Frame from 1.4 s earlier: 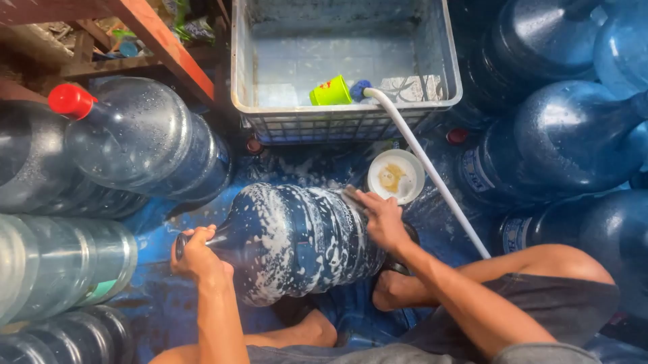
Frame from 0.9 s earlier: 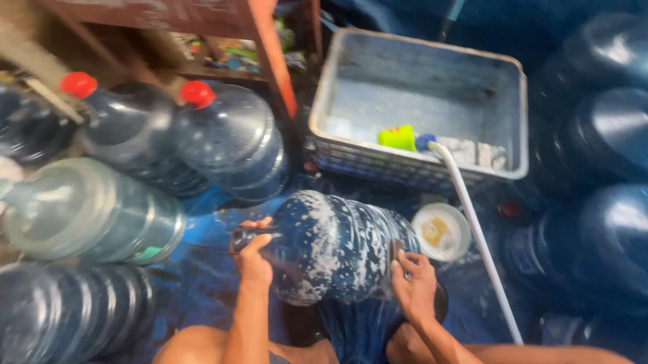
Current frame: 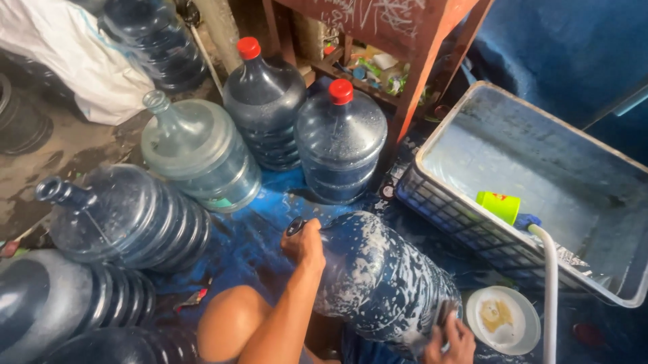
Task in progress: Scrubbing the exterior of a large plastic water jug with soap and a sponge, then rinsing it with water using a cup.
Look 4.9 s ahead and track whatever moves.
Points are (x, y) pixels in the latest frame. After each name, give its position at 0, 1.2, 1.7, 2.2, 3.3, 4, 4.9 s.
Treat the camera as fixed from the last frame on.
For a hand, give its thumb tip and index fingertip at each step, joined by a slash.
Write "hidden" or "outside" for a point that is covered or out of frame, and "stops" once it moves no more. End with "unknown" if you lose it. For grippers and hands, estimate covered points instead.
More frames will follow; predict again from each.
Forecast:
large soapy blue water jug: (377, 281) (373, 279) (375, 285) (387, 306) (376, 277) (373, 286) (369, 304)
small brown scrubbing sponge: (446, 313) (428, 287) (446, 298) (474, 326) (439, 291) (444, 293) (423, 292)
left hand: (317, 225)/(304, 223) (325, 230)/(310, 225) (335, 234)/(315, 229) (341, 248)/(335, 233) (324, 225)/(305, 216) (327, 239)/(317, 222) (328, 249)/(323, 227)
right hand: (435, 328)/(451, 314) (435, 312)/(431, 284) (447, 327)/(444, 298) (483, 354)/(475, 317) (440, 315)/(440, 288) (451, 316)/(440, 285) (431, 317)/(426, 282)

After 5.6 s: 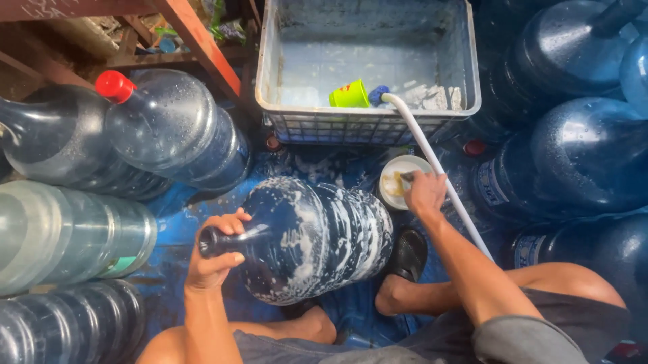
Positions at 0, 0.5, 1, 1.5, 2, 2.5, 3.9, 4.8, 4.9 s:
large soapy blue water jug: (309, 241) (288, 232) (288, 235) (289, 242) (298, 243) (355, 212) (310, 187) (328, 198) (326, 197)
small brown scrubbing sponge: (406, 181) (328, 209) (361, 213) (331, 202) (401, 198) (437, 122) (401, 186) (352, 167) (345, 165)
left hand: (248, 262)/(229, 236) (212, 212)/(195, 220) (220, 215)/(202, 218) (225, 219)/(207, 218) (206, 253)/(190, 236) (182, 231)/(181, 204) (273, 180)/(257, 154) (293, 205)/(285, 184) (293, 208)/(285, 187)
right hand: (410, 188)/(411, 178) (343, 229)/(332, 204) (372, 234)/(362, 208) (343, 215)/(326, 194) (414, 211)/(408, 192) (444, 133)/(432, 115) (404, 190)/(407, 191) (384, 203)/(348, 167) (364, 192)/(343, 166)

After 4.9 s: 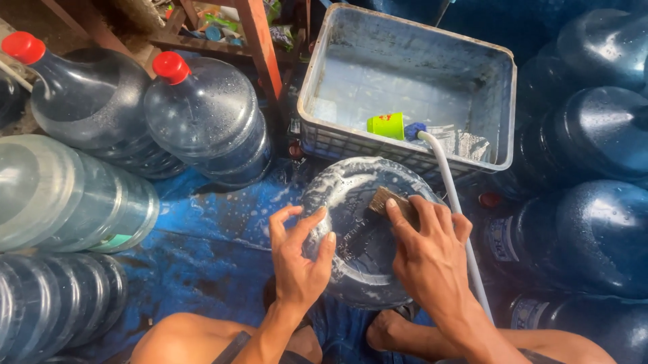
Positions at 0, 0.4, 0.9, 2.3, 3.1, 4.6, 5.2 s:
large soapy blue water jug: (367, 233) (372, 230) (371, 239) (365, 234) (364, 242) (367, 219) (372, 231)
small brown scrubbing sponge: (391, 204) (357, 252) (408, 199) (375, 255) (384, 264) (336, 237) (402, 190)
left hand: (331, 236)/(325, 213) (322, 232)/(317, 204) (324, 242)/(324, 215) (312, 226)/(320, 203) (313, 231)/(326, 210) (309, 236)/(304, 201) (316, 240)/(323, 205)
right hand: (403, 234)/(389, 205) (398, 283)/(355, 250) (443, 214)/(408, 199) (412, 277)/(376, 252) (432, 276)/(384, 269) (377, 248)/(337, 235) (426, 205)/(398, 192)

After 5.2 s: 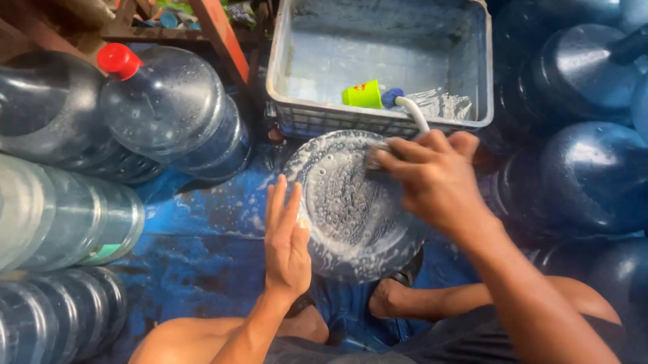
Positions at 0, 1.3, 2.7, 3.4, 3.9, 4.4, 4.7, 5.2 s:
large soapy blue water jug: (352, 205) (290, 196) (287, 213) (289, 212) (299, 222) (303, 222) (300, 222) (302, 213)
small brown scrubbing sponge: (377, 159) (347, 214) (360, 204) (336, 253) (355, 197) (316, 261) (345, 265) (382, 210)
left hand: (297, 223)/(298, 186) (310, 177)/(283, 151) (308, 199)/(298, 163) (307, 210)/(315, 176) (312, 225)/(327, 186) (305, 213)/(317, 182) (319, 214)/(314, 176) (320, 191)/(308, 160)
right hand: (403, 171)/(372, 161) (361, 227)/(348, 217) (369, 224)/(371, 202) (363, 275)/(336, 259) (401, 227)/(355, 196) (355, 269)/(314, 266) (360, 298)/(347, 272) (391, 230)/(387, 212)

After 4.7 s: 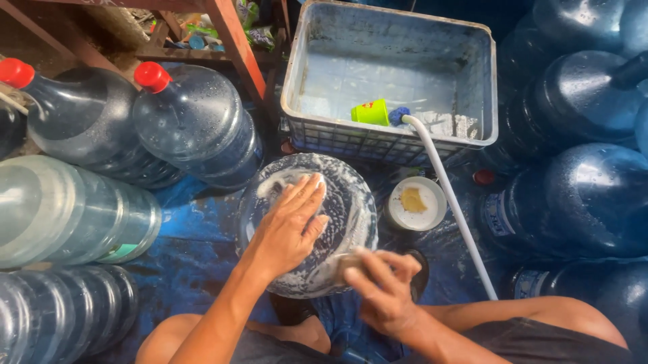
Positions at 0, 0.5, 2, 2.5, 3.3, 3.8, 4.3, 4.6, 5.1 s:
large soapy blue water jug: (308, 224) (310, 217) (317, 225) (327, 240) (317, 235) (309, 227) stops
small brown scrubbing sponge: (348, 267) (385, 217) (377, 221) (369, 213) (373, 255) (380, 210) (361, 223) (377, 209) (379, 214)
left hand: (326, 217)/(323, 182) (328, 197)/(318, 168) (338, 225)/(350, 194) (335, 234)/(348, 215) (325, 227)/(331, 194) (318, 211)/(320, 180) (316, 201)/(312, 171) (316, 204)/(314, 177) (318, 208)/(308, 167)
right hand: (361, 299)/(350, 274) (394, 237)/(390, 218) (395, 242)/(382, 226) (406, 242)/(365, 208) (386, 282)/(378, 259) (388, 229)/(390, 207) (373, 235)/(370, 230) (384, 227)/(383, 203) (385, 232)/(387, 206)

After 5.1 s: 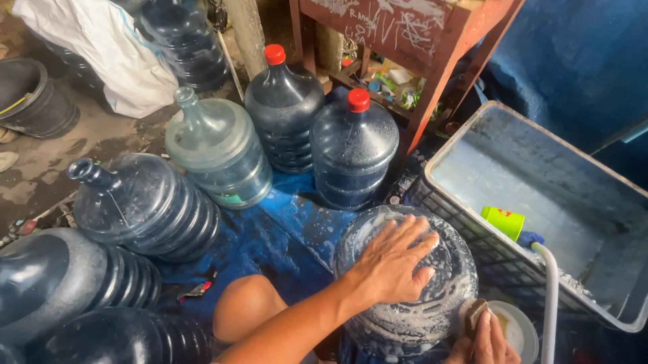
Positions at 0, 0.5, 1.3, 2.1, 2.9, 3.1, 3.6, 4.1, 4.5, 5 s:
large soapy blue water jug: (405, 281) (396, 261) (403, 256) (412, 274) (416, 290) (424, 308) (423, 320) (429, 340) (432, 330) (424, 318)
small brown scrubbing sponge: (474, 314) (443, 306) (441, 312) (489, 306) (431, 341) (493, 304) (462, 341) (416, 253) (496, 290) (487, 288)
left hand: (429, 271)/(436, 232) (429, 249)/(421, 213) (438, 235)/(413, 206) (450, 272)/(441, 230) (434, 300)/(463, 275) (444, 323)/(477, 295) (439, 337)/(467, 310) (454, 357)/(438, 344) (457, 351)/(476, 329) (441, 337)/(465, 312)
right hand: (470, 334)/(488, 313) (447, 336)/(445, 311) (436, 329)/(433, 314) (484, 329)/(504, 309) outside/(434, 342) (517, 355)/(501, 309) outside/(462, 337) (441, 282)/(411, 256) (511, 327)/(497, 281) (509, 322)/(480, 287)

